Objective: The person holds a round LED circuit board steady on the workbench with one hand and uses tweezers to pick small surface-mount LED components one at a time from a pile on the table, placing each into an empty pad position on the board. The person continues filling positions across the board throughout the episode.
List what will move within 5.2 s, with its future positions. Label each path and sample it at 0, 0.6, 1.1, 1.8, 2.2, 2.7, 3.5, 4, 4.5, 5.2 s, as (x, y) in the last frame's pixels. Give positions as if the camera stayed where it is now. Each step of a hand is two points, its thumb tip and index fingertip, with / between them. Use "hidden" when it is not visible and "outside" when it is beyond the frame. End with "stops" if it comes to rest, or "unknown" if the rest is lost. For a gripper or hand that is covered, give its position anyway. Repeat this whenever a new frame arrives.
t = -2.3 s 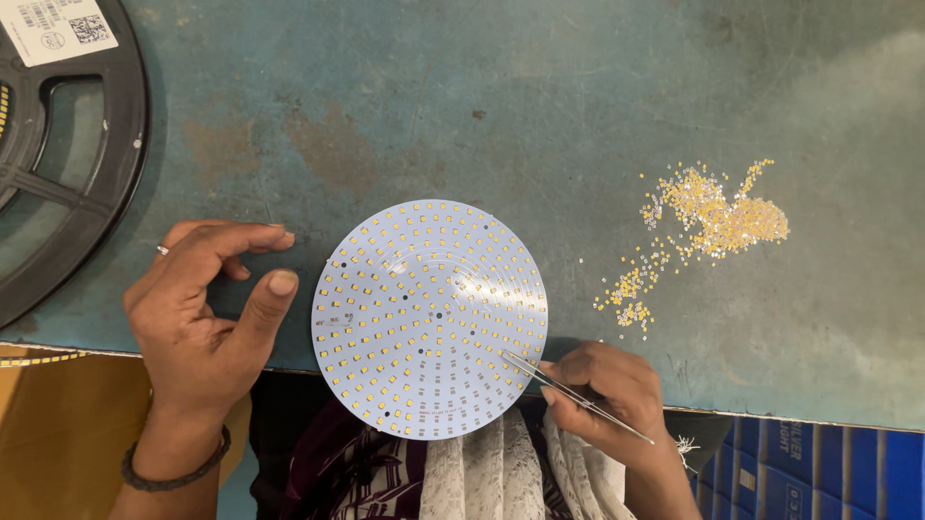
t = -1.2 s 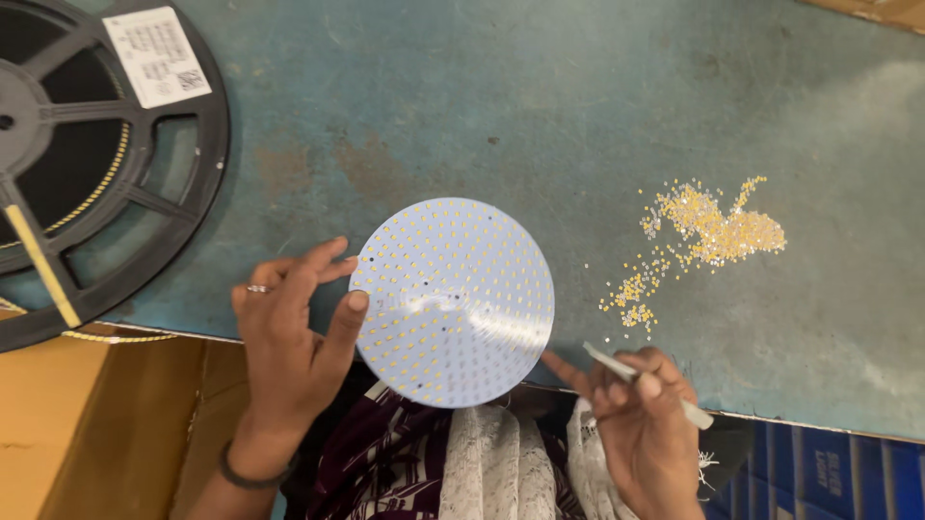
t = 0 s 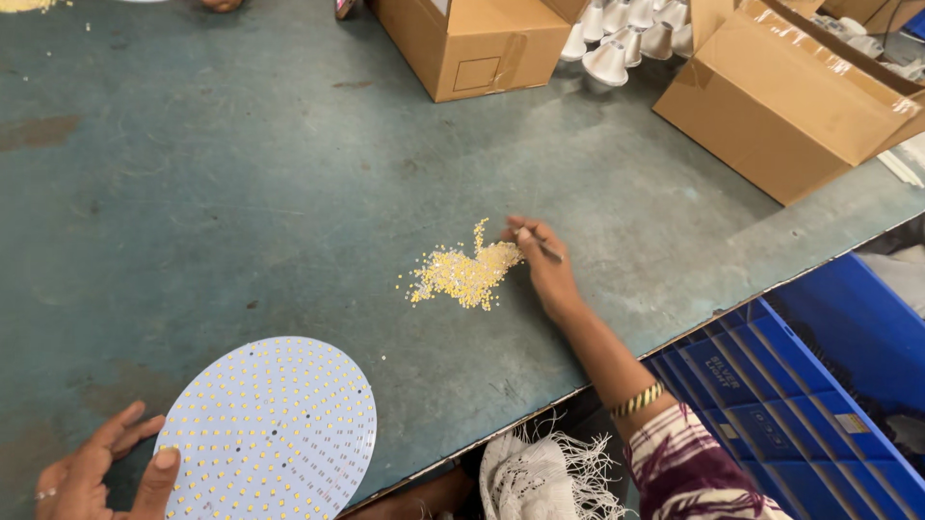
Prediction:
metal tweezers: (539, 243) (560, 380) (512, 458) (507, 445) (503, 452) (466, 446) (499, 431) (466, 456) (509, 399) (480, 401)
pile of tiny yellow LEDs: (464, 273) (448, 310) stops
tiny yellow LED chip: hidden hidden hidden (444, 415) (440, 423) (396, 443) hidden hidden hidden hidden
tiny yellow LED chip: hidden hidden hidden hidden hidden hidden (434, 408) (398, 452) hidden hidden
left hand: (179, 440)/(137, 399) (188, 273)/(206, 271) (283, 332)/(284, 308) (287, 339)/(292, 315) (294, 333)/(293, 309) (301, 326)/(296, 305) (290, 338)/(294, 310) (299, 334)/(298, 309) (291, 340)/(297, 314) (292, 343)/(297, 315)
right hand: (520, 232)/(508, 220) (544, 364)/(522, 359) (484, 452)/(490, 442) (479, 434)/(490, 426) (471, 440)/(484, 434) (440, 455)/(451, 439) (471, 424)/(484, 415) (438, 464)/(452, 449) (474, 394)/(481, 382) (457, 402)/(464, 392)

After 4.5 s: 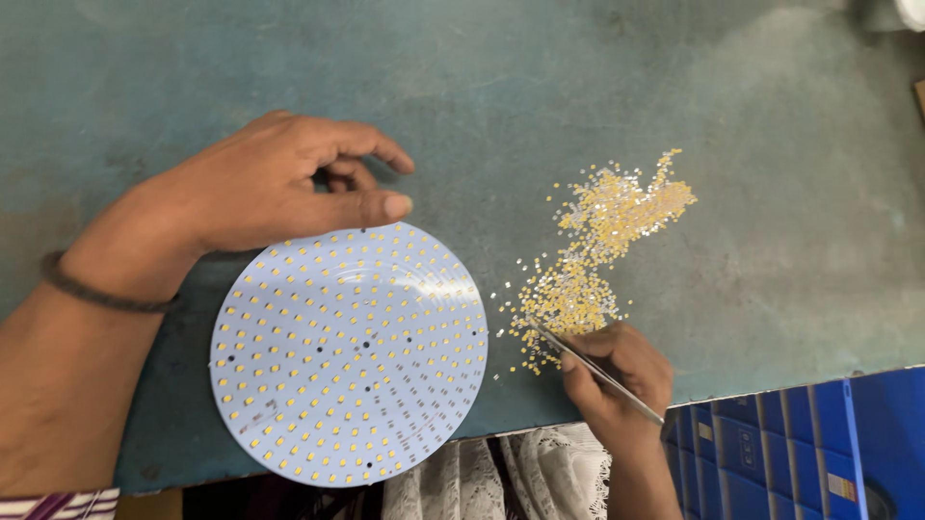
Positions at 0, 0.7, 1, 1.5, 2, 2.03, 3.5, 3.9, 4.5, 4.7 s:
metal tweezers: (601, 376) (567, 363) (546, 409) (553, 408) (594, 385) (592, 386) (579, 387) (561, 407) (583, 379) (578, 378)
tiny yellow LED chip: hidden (499, 312) (465, 373) (471, 376) hidden hidden hidden hidden hidden hidden
tiny yellow LED chip: hidden hidden hidden hidden hidden hidden (505, 345) (481, 373) hidden hidden
right hand: (561, 351)/(572, 341) (539, 351)/(552, 344) (513, 399)/(531, 390) (514, 400)/(534, 394) (556, 368)/(571, 358) (555, 368)/(569, 358) (547, 376)/(558, 365) (525, 399)/(544, 394) (551, 363)/(563, 354) (545, 364)/(559, 355)

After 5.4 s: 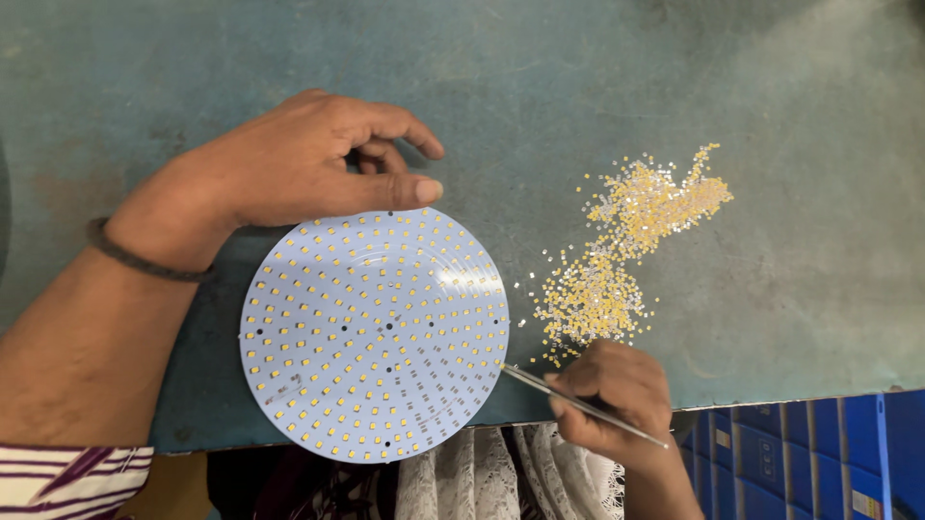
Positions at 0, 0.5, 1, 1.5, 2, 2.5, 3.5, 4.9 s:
metal tweezers: (584, 406) (579, 411) (606, 374) (595, 371) (598, 370) (544, 404) (618, 364) (533, 412)
tiny yellow LED chip: hidden hidden hidden hidden (529, 321) (463, 358) hidden hidden
right hand: (547, 391)/(572, 391) (536, 398)/(563, 399) (570, 356)/(586, 352) (562, 357)/(581, 350) (566, 356)/(581, 349) (507, 388)/(523, 385) (582, 338)/(593, 329) (498, 393)/(513, 382)

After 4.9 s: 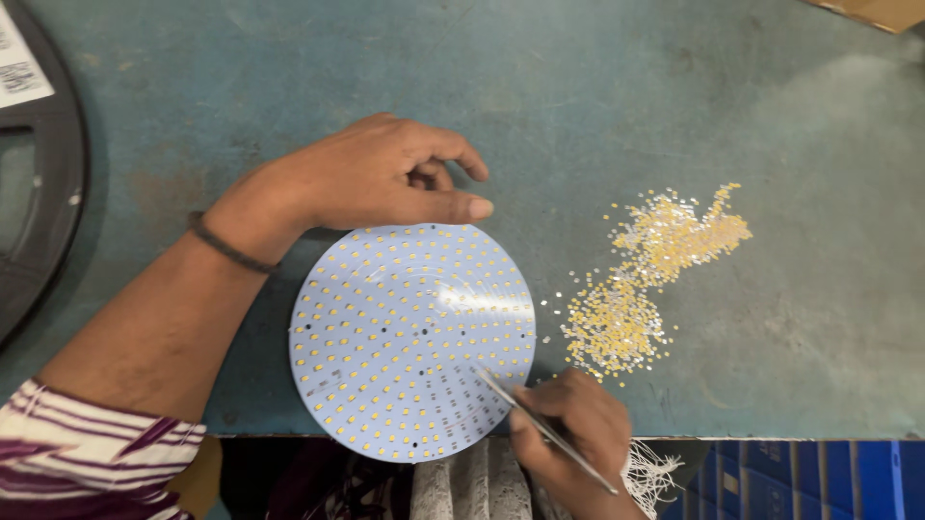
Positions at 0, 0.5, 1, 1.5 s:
metal tweezers: (548, 430) (619, 443) (612, 445) (610, 438)
left hand: (480, 219)/(470, 183) (458, 224)/(462, 184) stops
right hand: (514, 409)/(529, 400) (591, 413)/(603, 410) stops

